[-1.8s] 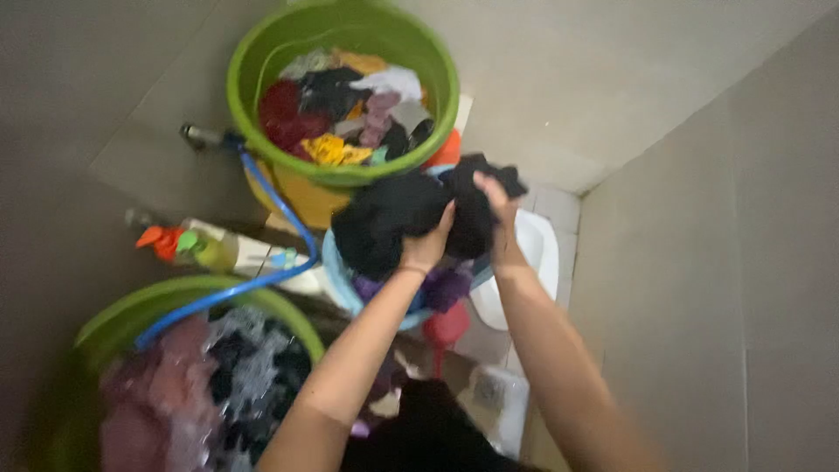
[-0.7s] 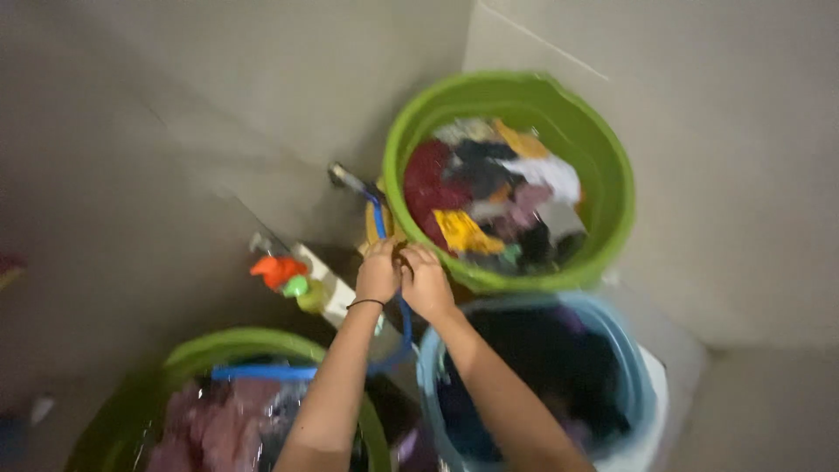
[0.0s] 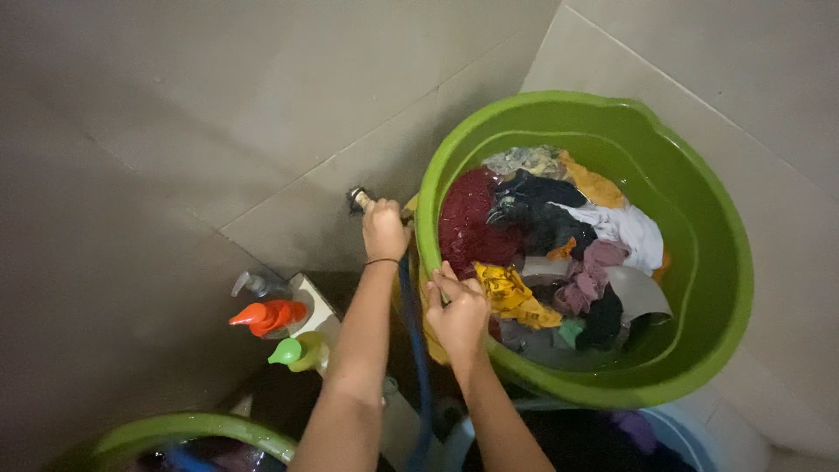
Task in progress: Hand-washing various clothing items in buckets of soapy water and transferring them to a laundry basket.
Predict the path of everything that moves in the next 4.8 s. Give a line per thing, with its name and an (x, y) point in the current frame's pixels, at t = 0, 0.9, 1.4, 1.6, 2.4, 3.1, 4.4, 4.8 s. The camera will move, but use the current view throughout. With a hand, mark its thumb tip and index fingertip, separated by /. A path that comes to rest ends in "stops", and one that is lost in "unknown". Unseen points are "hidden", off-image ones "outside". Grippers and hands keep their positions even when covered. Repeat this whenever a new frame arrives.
blue hose: (422, 439) (419, 458) (396, 431) stops
left hand: (408, 226)/(399, 216) outside outside outside outside outside outside outside
right hand: (434, 284)/(436, 271) outside/(285, 470) outside outside unknown

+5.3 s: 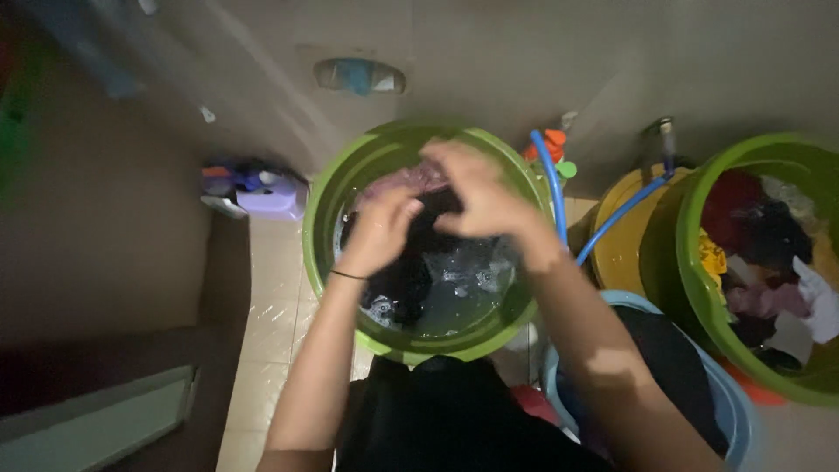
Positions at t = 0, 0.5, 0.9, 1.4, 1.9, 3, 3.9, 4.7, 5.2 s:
black garment: (413, 249) (415, 244) (410, 279) (415, 230) (412, 190) (456, 190) (436, 219) (426, 147) (427, 149)
left hand: (414, 205)/(417, 190) (421, 295)/(404, 240) (408, 272)/(405, 255) (413, 278)/(393, 237) (450, 250)/(364, 207) (432, 230)/(436, 148) (469, 243)/(454, 204) (465, 178)/(447, 133) (351, 203)/(421, 163)
right hand: (440, 216)/(426, 148) (425, 261)/(423, 233) (423, 271)/(426, 271) (430, 217)/(430, 212) (439, 167)/(423, 162) (437, 217)/(455, 124) (409, 218)/(414, 177) (417, 207)/(420, 166) (414, 179)/(417, 145)

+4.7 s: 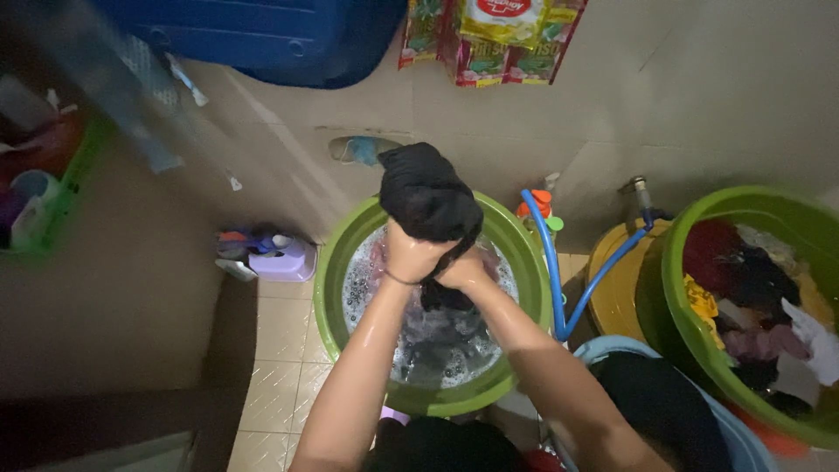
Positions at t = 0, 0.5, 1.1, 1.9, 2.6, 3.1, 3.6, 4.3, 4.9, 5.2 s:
black garment: (430, 210) (431, 211) (406, 242) (408, 247) outside outside (744, 444) (674, 406) stops
black garment: hidden hidden hidden hidden hidden (452, 305) (452, 305) (459, 328) (441, 321) (431, 309)
left hand: (462, 235)/(446, 199) (368, 257)/(426, 223) (381, 250)/(431, 220) (410, 249)/(444, 227) (705, 236)/(738, 232) (718, 370)/(752, 367) (598, 403)/(639, 412) (466, 302)/(465, 292) (410, 329)/(405, 324) (414, 281)/(411, 277)
right hand: (422, 262)/(424, 227) (419, 237)/(421, 210) (414, 264)/(418, 232) (434, 258)/(446, 229) (743, 333)/(785, 300) outside (620, 433)/(661, 406) (584, 311)/(596, 304) (421, 371)/(429, 319) (410, 328)/(415, 305)

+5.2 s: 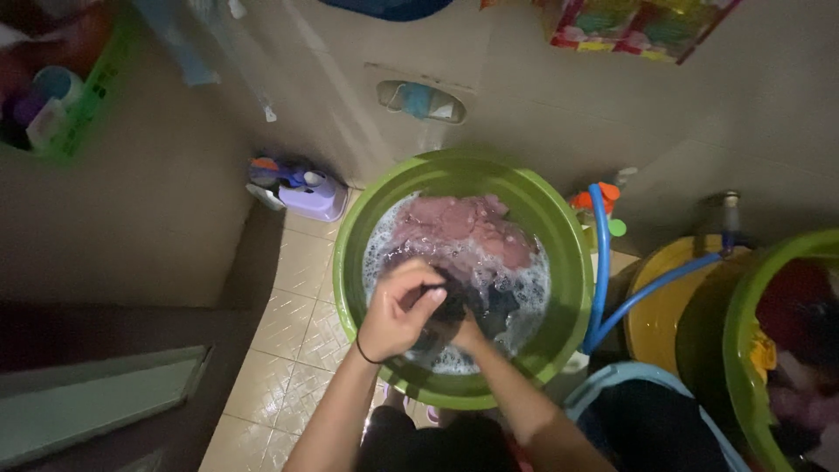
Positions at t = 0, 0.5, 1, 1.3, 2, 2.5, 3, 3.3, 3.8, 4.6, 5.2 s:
black garment: (452, 304) (444, 273) (505, 227) (487, 246) (461, 275) (451, 305) (453, 271) (479, 278) (460, 287) (451, 326) (477, 302)
left hand: (441, 293)/(439, 287) (394, 209)/(396, 200) (523, 327)/(446, 242) (449, 283)/(446, 275) (455, 232)/(457, 224) (434, 298)/(430, 276) (451, 214)/(443, 209) (478, 248)/(461, 214) (425, 264)/(414, 258) (421, 325)/(421, 308) (436, 271)/(409, 266)
right hand: (426, 314)/(436, 289) (483, 234)/(473, 226) (571, 173)/(555, 177) (550, 195)/(535, 195) (501, 252)/(502, 254) (489, 284)/(482, 287) (508, 226)/(517, 202) (503, 199)/(537, 193) (495, 262)/(519, 264) (487, 323)/(483, 298) (555, 254)/(578, 256)

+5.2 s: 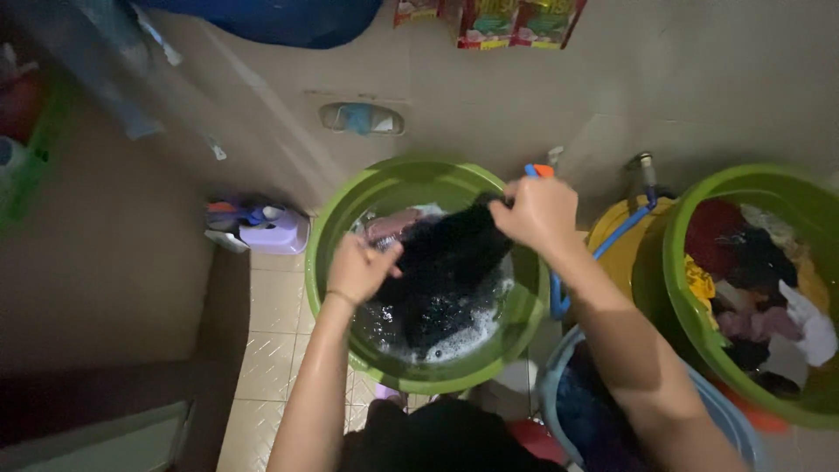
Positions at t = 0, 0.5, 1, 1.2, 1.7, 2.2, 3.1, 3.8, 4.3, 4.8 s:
black garment: (443, 269) (497, 180) (439, 258) (429, 271) (437, 306) (449, 254) (447, 241) (431, 242) (432, 239) (433, 268)
left hand: (401, 248)/(378, 250) (449, 190)/(464, 151) (417, 282)/(425, 244) (423, 303)/(427, 271) (420, 295)/(411, 281) (433, 270)/(426, 252) (425, 264)/(452, 250) (384, 270)/(444, 263) (423, 234)/(438, 230) (434, 246)/(445, 242)
right hand: (495, 207)/(514, 206) (554, 87)/(573, 104) (467, 249)/(478, 228) (444, 299)/(440, 287) (449, 299)/(452, 298) (456, 235)/(451, 217) (465, 172)/(469, 161) (441, 252)/(434, 221) (421, 270)/(433, 237) (445, 251)/(447, 240)

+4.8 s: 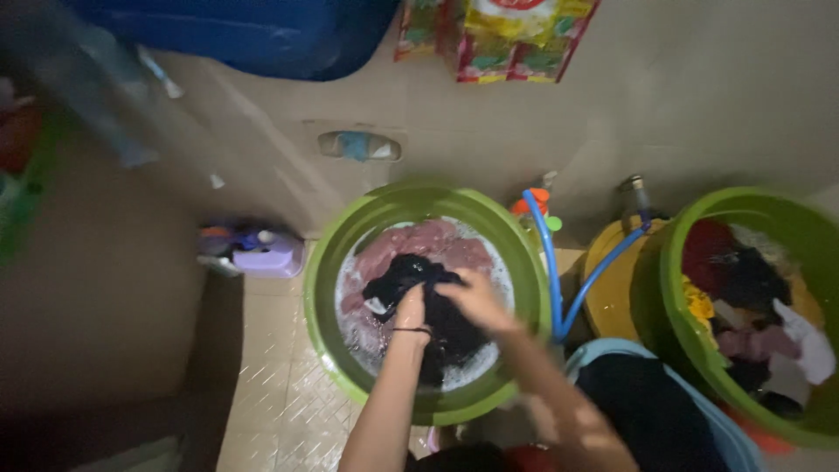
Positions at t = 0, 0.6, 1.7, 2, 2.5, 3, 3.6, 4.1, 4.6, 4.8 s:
black garment: (426, 304) (445, 291) (437, 313) (438, 309) (601, 295) (704, 443) (681, 424) (599, 360) stops
dusty pink garment: (413, 249) (413, 249) (413, 249) (413, 249) (413, 249) (413, 249) (413, 249) (470, 238) (385, 220) (384, 234)
left hand: (427, 280)/(438, 275) (420, 290)/(426, 275) (400, 278)/(415, 274) (377, 266)/(394, 261) (535, 258)/(560, 255) (704, 416)/(674, 395) (622, 396)/(637, 382) (425, 284)/(419, 273) (389, 342)/(386, 337) (387, 315)/(389, 321)
right hand: (438, 289)/(440, 276) (433, 273)/(436, 234) (409, 277)/(415, 271) (434, 239)/(440, 239) (689, 253)/(675, 268) outside (650, 407)/(669, 401) (459, 293)/(466, 279) (411, 294)/(418, 268) (404, 312)/(413, 300)

